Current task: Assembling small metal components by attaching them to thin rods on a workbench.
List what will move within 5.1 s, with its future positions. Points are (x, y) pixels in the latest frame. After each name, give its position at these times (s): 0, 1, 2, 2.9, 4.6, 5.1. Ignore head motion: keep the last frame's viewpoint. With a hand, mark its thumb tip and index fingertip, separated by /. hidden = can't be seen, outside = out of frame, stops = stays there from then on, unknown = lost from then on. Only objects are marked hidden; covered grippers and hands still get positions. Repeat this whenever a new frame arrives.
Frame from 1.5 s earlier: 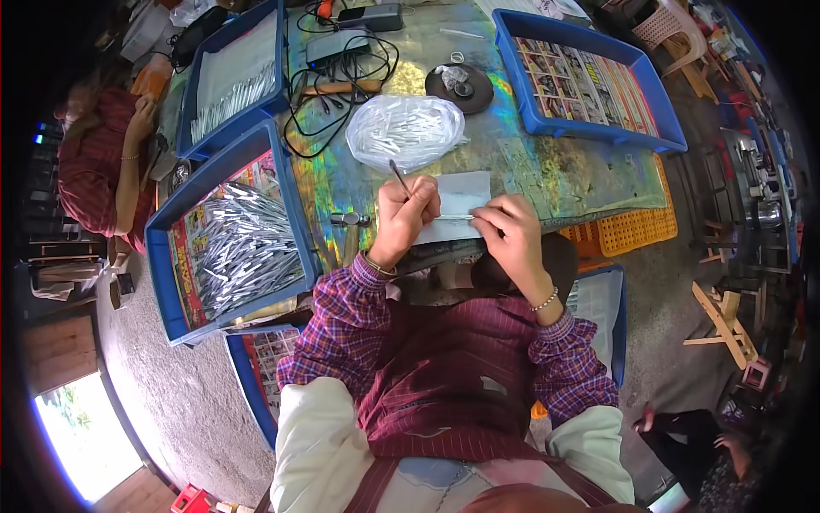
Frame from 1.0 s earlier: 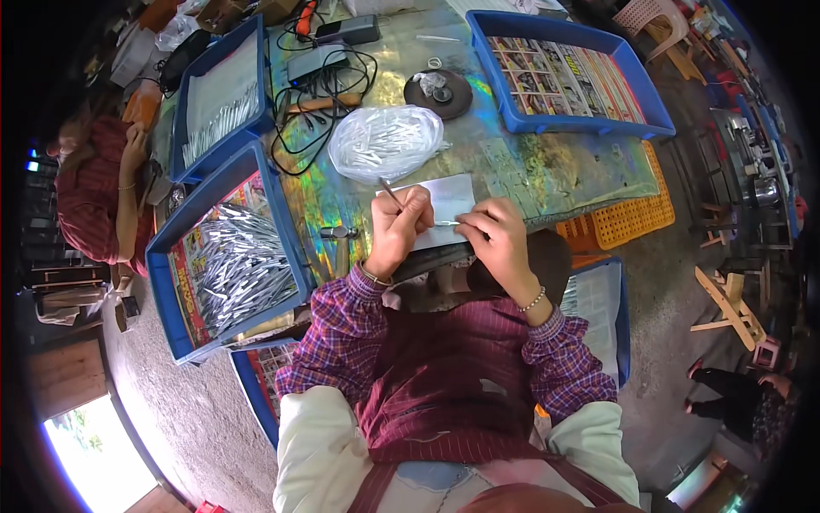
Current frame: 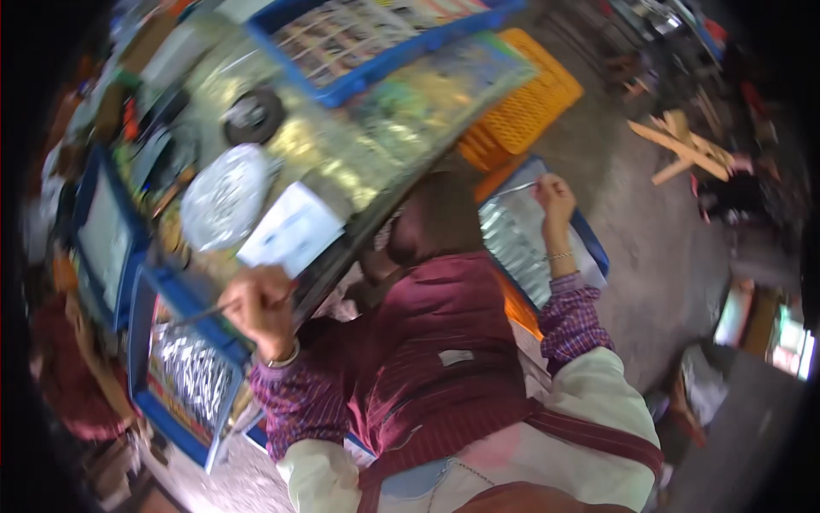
thin metal tool with red handle: (205, 313) (230, 301) (261, 290) (261, 300) (197, 303) (178, 318)
slim silver metal rod: (518, 189) (500, 202) hidden hidden hidden hidden
left hand: (244, 275)/(264, 299) (271, 276)/(287, 304) (277, 293)/(296, 324) (303, 282)/(318, 314) (206, 318)/(195, 304) (181, 322)/(176, 316)
right hand: (545, 178)/(540, 179) (512, 214)/(504, 206) (489, 206)/(483, 200) (464, 230)/(468, 224) (432, 277)/(421, 274) (417, 284)/(407, 284)

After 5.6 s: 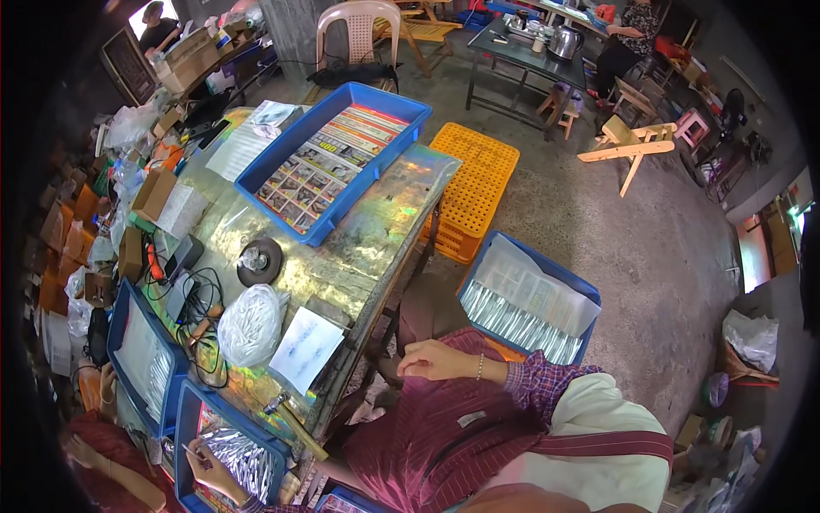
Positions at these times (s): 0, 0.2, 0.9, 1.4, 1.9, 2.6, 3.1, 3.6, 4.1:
thin metal tool with red handle: (197, 455) (186, 468) (358, 384) (250, 300) (256, 295) (274, 340) (343, 362) (361, 359) (341, 364)
slim silver metal rod: hidden hidden (374, 383) (385, 370) (393, 368) (387, 352) (392, 345) (394, 351) (395, 343)
small white metal component: hidden hidden hidden hidden hidden (287, 356) (378, 365) (386, 370) (356, 368)
left hand: (201, 442)/(201, 441) (200, 447)/(200, 443) (364, 392)/(364, 385) (261, 318)/(258, 309) (252, 315)/(251, 311) (288, 358)/(283, 350) (355, 373)/(355, 366) (383, 376)/(384, 362) (364, 374)/(366, 368)
right hand: (412, 372)/(403, 373) (407, 370)/(389, 370) (389, 393)/(378, 387) (398, 379)/(386, 380) (404, 373)/(394, 379) (395, 359)/(386, 364) (399, 352)/(392, 358) (401, 357)/(401, 366) (402, 352)/(393, 359)

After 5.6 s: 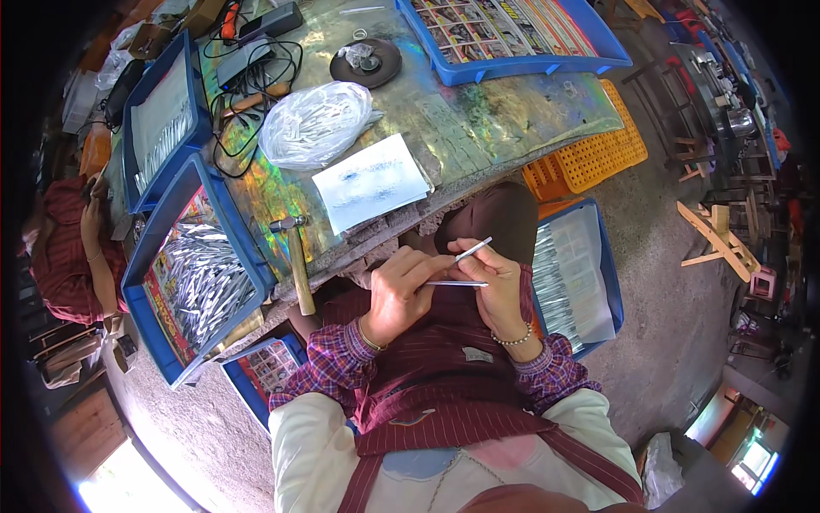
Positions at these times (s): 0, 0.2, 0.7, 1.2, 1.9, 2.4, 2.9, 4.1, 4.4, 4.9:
thin metal tool with red handle: (455, 282) (460, 288) (402, 224) (217, 256) (316, 177) (271, 186) (311, 159) (268, 174) (251, 188) (339, 162)
slim silver metal rod: (459, 258) (459, 258) (435, 268) (379, 194) (380, 197) (381, 188) (390, 188) (385, 190) (388, 190) (400, 187)
small white metal component: (477, 246) (474, 243) (428, 261) (369, 197) (371, 200) (372, 196) (373, 193) (358, 197) (361, 196) hidden
left hand: (431, 277)/(448, 258) (440, 278)/(447, 260) (418, 249)/(419, 248) (247, 222)/(295, 237) (344, 169)/(349, 200) (322, 164)/(341, 194) (337, 156)/(350, 185) (310, 154)/(326, 188) (307, 158)/(327, 191) (376, 154)/(383, 185)
right hand: (462, 260)/(457, 242) (464, 258)/(456, 241) (440, 275)/(429, 264) (397, 196)/(387, 189) (394, 198)/(392, 192) (399, 190)/(398, 183) (414, 187)/(414, 178) (408, 191)/(412, 183) stops

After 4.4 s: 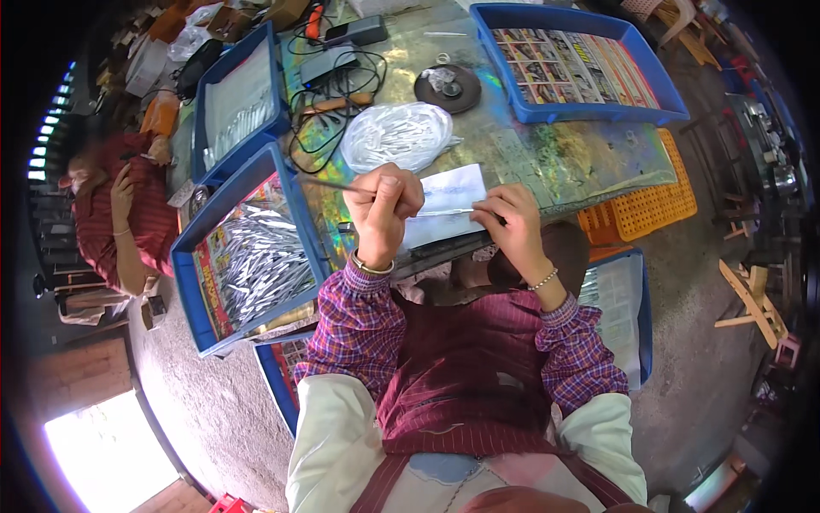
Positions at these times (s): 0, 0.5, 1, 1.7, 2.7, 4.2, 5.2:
thin metal tool with red handle: (336, 186) (417, 179) (374, 201) (388, 213) (387, 207) hidden (288, 108)
slim silver metal rod: (456, 212) (467, 211) (488, 203) (520, 190) hidden hidden hidden
small white metal component: (430, 213) hidden hidden (504, 197) hidden hidden hidden
left hand: (394, 170)/(406, 203) (452, 177)/(455, 207) (422, 197)/(418, 229) (431, 205)/(422, 235) (432, 204)/(426, 232) (274, 227)/(272, 214) (286, 118)/(287, 114)
right hand: (477, 213)/(483, 208) (473, 217)/(480, 212) (455, 220)/(465, 214) (543, 184)/(540, 182) (589, 310)/(589, 305) (444, 321)/(434, 315) (317, 422)/(308, 416)

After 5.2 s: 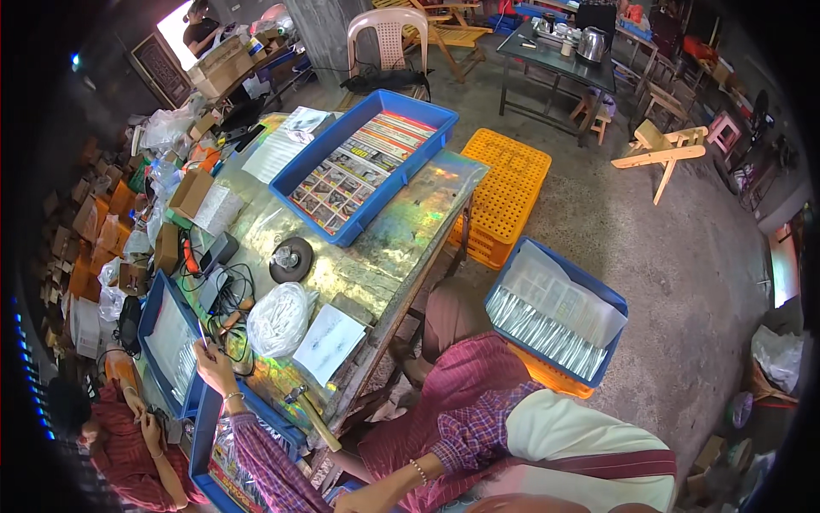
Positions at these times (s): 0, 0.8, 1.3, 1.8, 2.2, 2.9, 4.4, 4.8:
thin metal tool with red handle: (205, 336) (296, 391) (304, 359) (261, 313) (266, 312) (278, 309) (344, 376) (355, 374)
slim silver metal rod: hidden (335, 386) (365, 376) (384, 389) (374, 399) (381, 391) (389, 353) (390, 360)
left hand: (208, 344)/(208, 340) (326, 385)/(333, 381) (325, 370)/(326, 362) (265, 333)/(266, 328) (282, 323)/(280, 319) (274, 319)/(271, 320) (357, 377)/(357, 373) (365, 384)/(366, 378)
right hand: outside (342, 403)/(334, 392) (378, 390)/(366, 391) (394, 394)/(386, 396) (385, 404)/(378, 405) (396, 397)/(386, 398) (390, 364)/(387, 370) (390, 372)/(385, 371)

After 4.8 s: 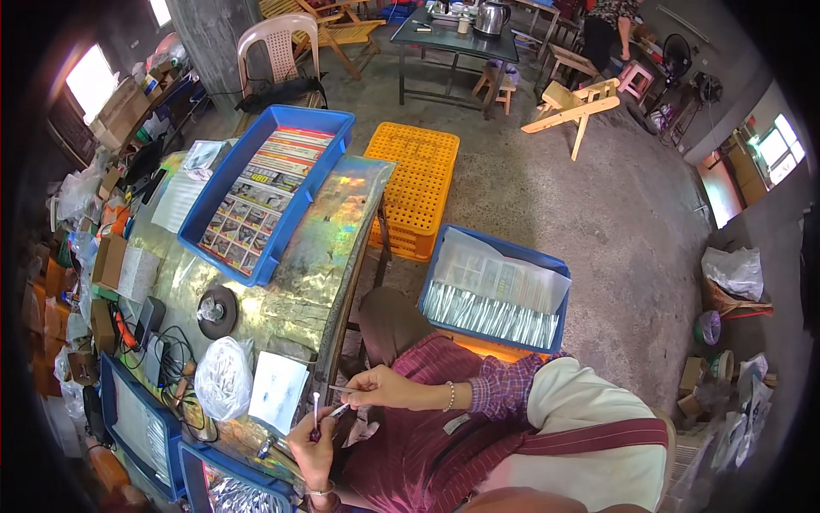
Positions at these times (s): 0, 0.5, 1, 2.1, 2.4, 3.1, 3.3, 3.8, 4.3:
thin metal tool with red handle: (315, 413) (318, 405) (362, 398) (358, 399) (326, 385) (226, 490) (246, 415) (249, 411) (241, 410)
slim silver metal rod: (343, 390) (353, 362) (357, 383) (375, 402) (383, 409) (339, 397) (327, 393) (298, 383) (300, 378)
small white metal component: (340, 410) (345, 398) (356, 373) (364, 370) (364, 401) (328, 397) (318, 395) (294, 391) (295, 389)
left hand: (328, 420)/(327, 413) (333, 415)/(329, 405) (348, 414)/(340, 397) (360, 409)/(352, 396) (347, 398)/(350, 394) (224, 466)/(264, 464) (247, 414)/(267, 423) (255, 395)/(279, 405) (253, 392)/(275, 403)
right hand: (348, 402)/(342, 402) (363, 374)/(352, 374) (366, 381)/(355, 376) (368, 379)/(358, 377) (368, 397)/(362, 407) (300, 387)/(292, 385) (300, 392)/(293, 393) (305, 376)/(299, 371) (307, 372)/(304, 367)

